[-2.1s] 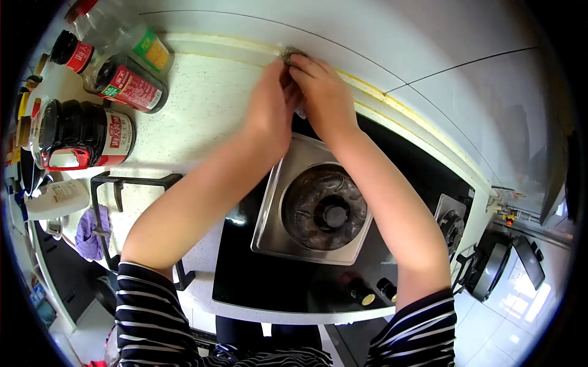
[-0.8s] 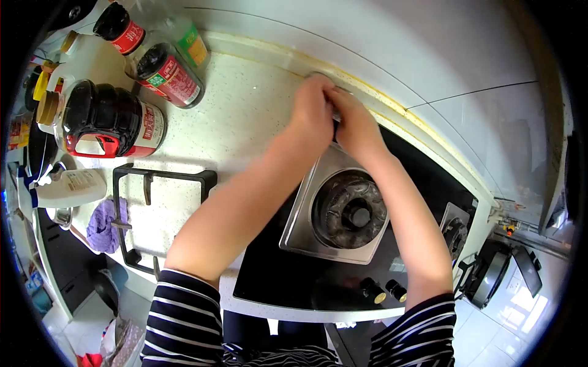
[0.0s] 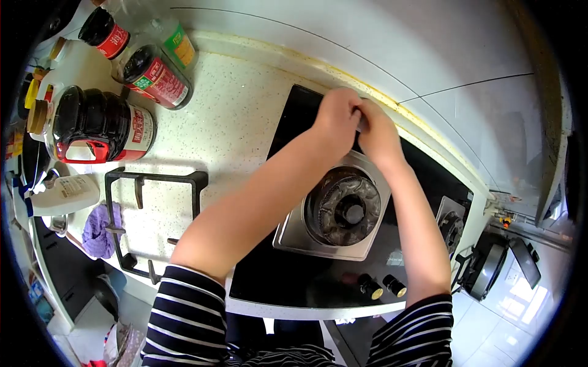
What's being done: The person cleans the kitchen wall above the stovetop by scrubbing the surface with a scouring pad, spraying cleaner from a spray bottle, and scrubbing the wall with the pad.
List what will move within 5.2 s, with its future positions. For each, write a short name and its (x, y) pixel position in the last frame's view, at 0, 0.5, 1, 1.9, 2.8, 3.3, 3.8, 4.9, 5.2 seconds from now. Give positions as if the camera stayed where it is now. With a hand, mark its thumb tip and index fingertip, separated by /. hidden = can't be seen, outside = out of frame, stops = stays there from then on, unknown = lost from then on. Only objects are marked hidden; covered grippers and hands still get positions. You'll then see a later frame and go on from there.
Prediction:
gray metallic scouring pad: (358, 112) (341, 90) (382, 124) (370, 90) (367, 101) (367, 91) (387, 107) (374, 99) (387, 107)
left hand: (363, 109)/(359, 111) (342, 90)/(345, 92) (373, 91)/(370, 100) (356, 91)/(354, 99) (362, 100)/(360, 94) (357, 86)/(355, 86) (381, 105)/(377, 101) (366, 96)/(362, 94) (382, 102)/(377, 103)
right hand: (363, 126)/(354, 107) (343, 118)/(338, 101) (391, 142)/(391, 126) (374, 103)/(385, 93) (378, 104)/(379, 102) (375, 98)/(375, 98) (393, 110)/(393, 110) (382, 102)/(382, 102) (394, 110)/(393, 111)

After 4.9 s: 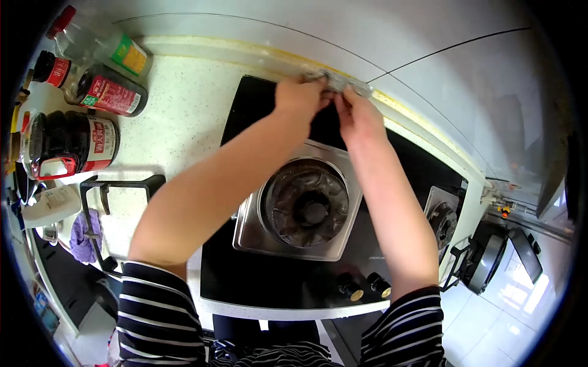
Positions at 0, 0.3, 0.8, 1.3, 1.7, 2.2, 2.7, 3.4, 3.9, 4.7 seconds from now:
gray metallic scouring pad: (337, 82) (354, 89) (349, 85) (359, 92) (386, 107) (372, 101) (384, 102) (378, 96) (383, 99) (398, 107)
left hand: (326, 79)/(323, 77) (345, 84)/(341, 86) (340, 81)/(336, 82) (349, 88)/(346, 86) (378, 102)/(370, 101) (359, 101)/(355, 94) (375, 95)/(371, 99) (376, 94)/(369, 96) (374, 93)/(368, 95) (387, 101)/(381, 106)
right hand: (346, 84)/(349, 84) (363, 93)/(364, 94) (356, 89)/(357, 89) (368, 95)/(369, 96) (391, 109)/(390, 110) (380, 105)/(379, 104) (394, 103)/(389, 105) (390, 100)/(383, 103) (392, 101)/(383, 104) (406, 111)/(397, 115)

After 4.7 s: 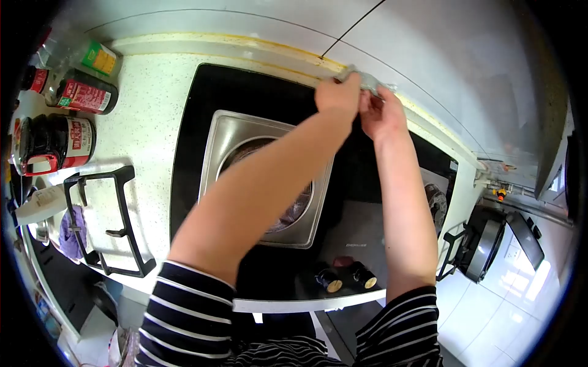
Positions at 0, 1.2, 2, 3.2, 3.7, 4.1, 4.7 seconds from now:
gray metallic scouring pad: (367, 82) (296, 58) (260, 45) (274, 51) (266, 48) (259, 46) (321, 63)
left hand: (353, 76)/(349, 83) (284, 56)/(285, 58) (241, 44)/(249, 47) (256, 50)/(255, 51) (246, 48)/(250, 49) (239, 44)/(243, 46) (304, 58)/(310, 62)
right hand: (377, 86)/(368, 91) (311, 60)/(312, 60) (278, 46)/(279, 50) (291, 53)/(293, 55) (280, 49)/(282, 52) (275, 48)/(274, 51) (334, 68)/(331, 70)

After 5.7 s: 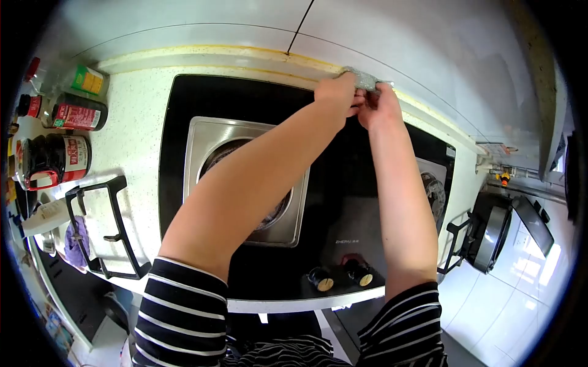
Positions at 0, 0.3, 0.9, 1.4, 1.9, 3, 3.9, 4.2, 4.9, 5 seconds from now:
gray metallic scouring pad: (366, 81) (315, 68) (399, 96) (295, 64) (311, 69) (257, 63) (397, 110) (363, 104) (322, 94) (328, 94)
left hand: (351, 77)/(351, 84) (300, 64)/(306, 67) (392, 91)/(392, 101) (279, 56)/(282, 61) (297, 56)/(300, 62) (241, 62)/(246, 55) (326, 81)/(331, 80) (285, 81)/(295, 78) (293, 72)/(305, 69) (312, 81)/(321, 75)
right hand: (377, 81)/(367, 86) (333, 66)/(327, 68) (407, 98)/(401, 102) (310, 64)/(309, 63) (329, 62)/(315, 66) (271, 69)/(273, 63) (396, 121)/(401, 110) (355, 108)/(355, 97) (298, 96)/(298, 84) (299, 100)/(299, 86)

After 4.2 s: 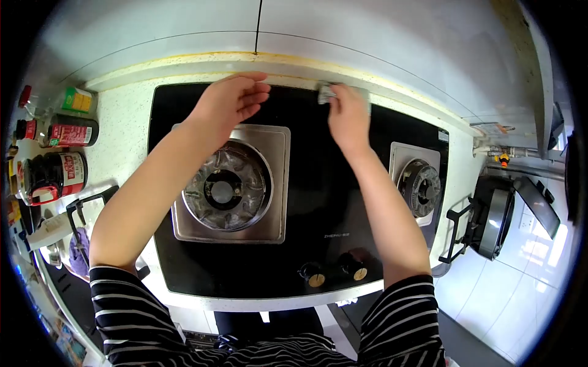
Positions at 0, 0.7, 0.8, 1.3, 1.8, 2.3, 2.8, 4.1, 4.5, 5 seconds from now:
gray metallic scouring pad: (340, 95) (296, 89) (300, 88) (374, 103) (334, 76) (291, 20) (266, 13) outside (134, 6) (90, 2)
left hand: (253, 81)/(265, 76) (259, 71)/(272, 66) (280, 77)/(290, 70) (352, 118)/(361, 106) (259, 104)/(275, 88) (233, 74)/(245, 18) (244, 71)/(216, 14) (187, 50)/outside (147, 57)/(119, 21) (112, 51)/(81, 21)
right hand: (332, 99)/(330, 88) (272, 94)/(271, 81) (274, 97)/(272, 83) (368, 108)/(367, 97) (332, 83)/(331, 65) (267, 48)/(246, 36) (257, 42)/(239, 31) (197, 8)/(161, 0) (156, 28)/(128, 17) (112, 29)/(88, 16)

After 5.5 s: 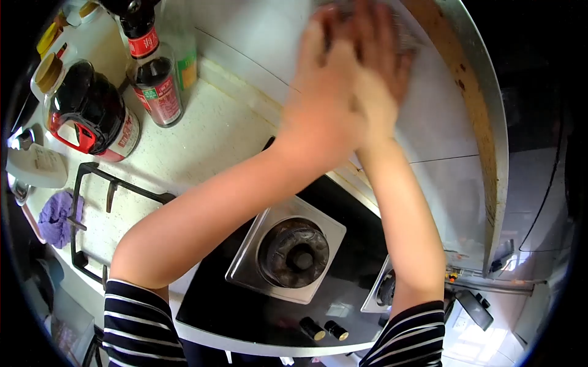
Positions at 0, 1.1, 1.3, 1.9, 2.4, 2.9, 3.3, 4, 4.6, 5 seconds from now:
gray metallic scouring pad: (369, 28) outside (295, 33) (301, 26) (305, 7) (297, 12) (308, 33) (297, 21) (303, 78) (324, 49)
left hand: (341, 92)/(344, 24) (291, 47)/outside (279, 83)/(283, 29) (282, 80)/(291, 28) (274, 58)/(291, 1) (274, 66)/(272, 13) (295, 100)/(292, 36) (291, 83)/(282, 19) (304, 126)/(294, 71) (320, 109)/(316, 52)
right hand: (333, 63)/(329, 28) (283, 33)/outside (277, 66)/(269, 24) (279, 61)/(274, 20) (270, 40)/outside (262, 49)/(259, 5) (281, 68)/(277, 26) (267, 56)/(264, 18) (293, 108)/(286, 73) (301, 78)/(303, 39)

